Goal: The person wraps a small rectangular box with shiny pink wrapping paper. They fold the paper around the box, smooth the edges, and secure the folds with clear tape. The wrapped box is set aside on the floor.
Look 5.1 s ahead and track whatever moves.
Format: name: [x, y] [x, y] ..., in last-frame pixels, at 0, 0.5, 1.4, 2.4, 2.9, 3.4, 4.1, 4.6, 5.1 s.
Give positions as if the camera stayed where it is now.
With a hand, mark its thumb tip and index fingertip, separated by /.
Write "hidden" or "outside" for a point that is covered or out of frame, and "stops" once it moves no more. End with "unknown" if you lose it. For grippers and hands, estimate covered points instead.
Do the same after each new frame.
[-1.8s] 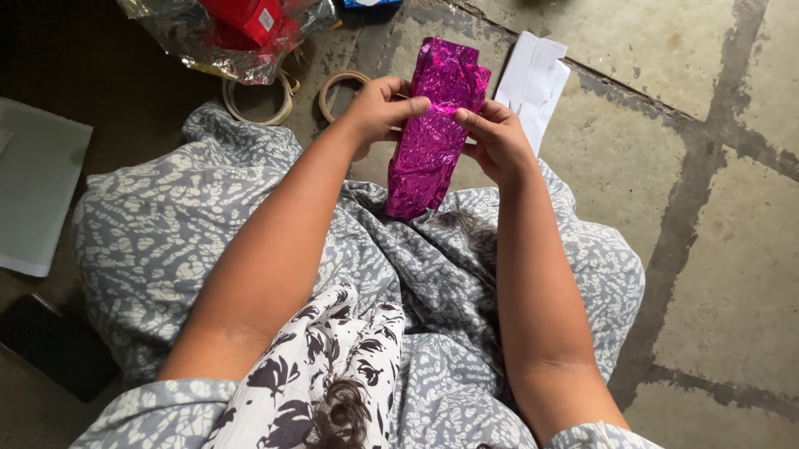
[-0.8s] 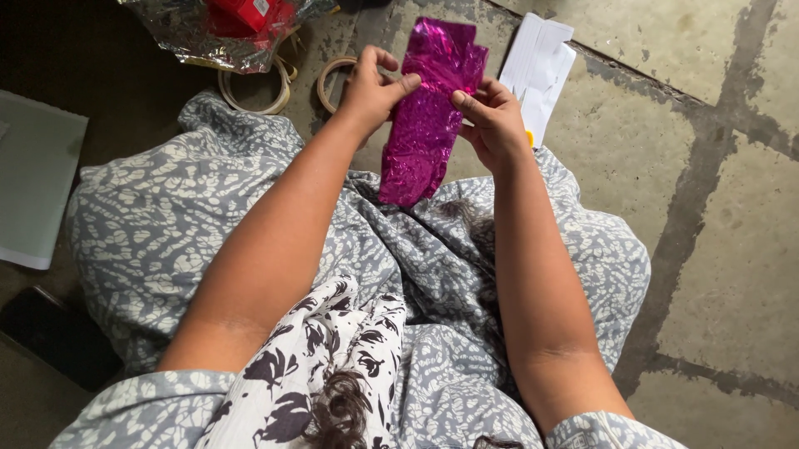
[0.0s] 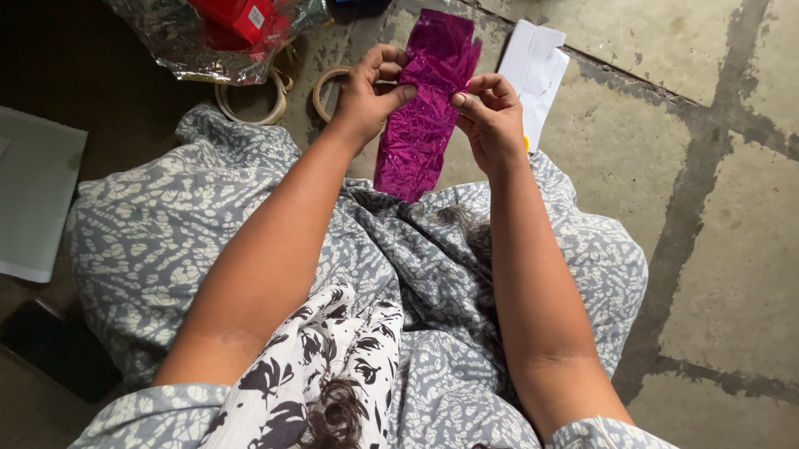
small box wrapped in shiny pink paper: [426, 112] [429, 125] [416, 116] [415, 124] [417, 126] [413, 139] [419, 116] [419, 130] [420, 130]
left hand: [417, 89]/[409, 63] [434, 114]/[422, 79] [412, 103]/[401, 77] [402, 108]/[400, 88] [397, 111]/[403, 95] [406, 106]/[410, 100] [406, 113]/[399, 84] [417, 95]/[417, 89] [373, 26]/[358, 6]
right hand: [464, 95]/[474, 84] [498, 75]/[507, 52] [467, 108]/[472, 89] [489, 76]/[494, 62] [460, 102]/[466, 90] [451, 109]/[450, 99] [435, 135]/[441, 79] [432, 108]/[432, 93] [432, 108]/[433, 93]

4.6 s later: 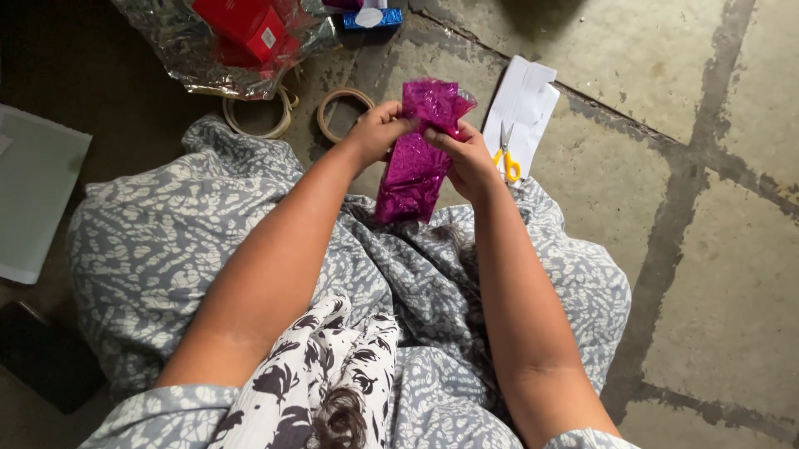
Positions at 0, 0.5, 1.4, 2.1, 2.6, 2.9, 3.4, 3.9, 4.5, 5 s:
small box wrapped in shiny pink paper: [418, 156] [418, 156] [408, 163] [404, 165] [392, 162] [398, 161] [407, 159] [409, 161] [413, 146] [413, 135]
left hand: [417, 123]/[418, 118] [381, 60]/[368, 41] [416, 164]/[420, 140] [414, 133]/[416, 116] [408, 110]/[415, 86] [393, 94]/[410, 87] [408, 130]/[408, 84] [409, 139]/[415, 86] [416, 125]/[413, 119] [407, 133]/[400, 103]
right hand: [432, 136]/[432, 123] [431, 136]/[433, 122] [509, 109]/[501, 112] [434, 138]/[435, 132] [423, 143]/[414, 116] [424, 144]/[414, 125] [445, 145]/[445, 133] [439, 132]/[440, 110] [452, 126]/[456, 103] [486, 110]/[462, 96]

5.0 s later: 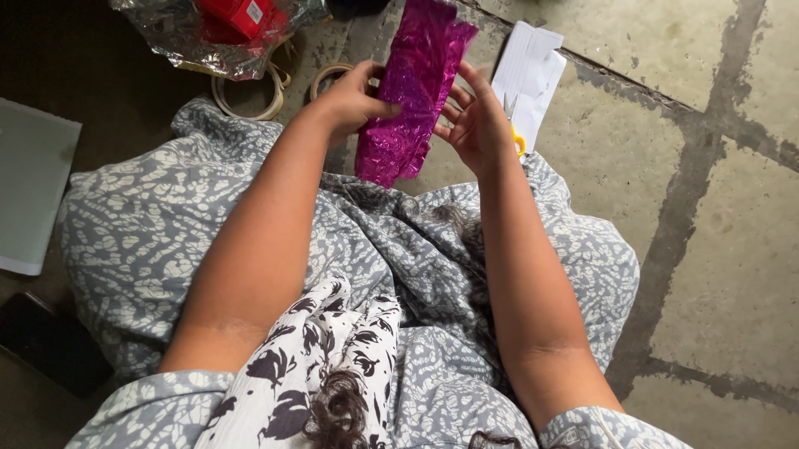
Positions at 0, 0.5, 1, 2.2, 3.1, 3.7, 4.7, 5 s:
small box wrapped in shiny pink paper: [406, 110] [410, 123] [404, 128] [409, 135] [408, 134] [395, 133] [403, 124] [402, 125]
left hand: [399, 108]/[391, 76] [407, 100]/[410, 75] [396, 115]/[402, 93] [395, 97]/[405, 88] [406, 104]/[407, 95] [385, 114]/[390, 75] [377, 96]/[386, 79] [376, 93]/[387, 78]
right hand: [481, 79]/[456, 65] [437, 110]/[444, 74] [453, 86]/[465, 43] [414, 119]/[433, 71] [423, 93]/[431, 87] [413, 107]/[414, 102] [440, 113]/[452, 89] [447, 105]/[457, 71]

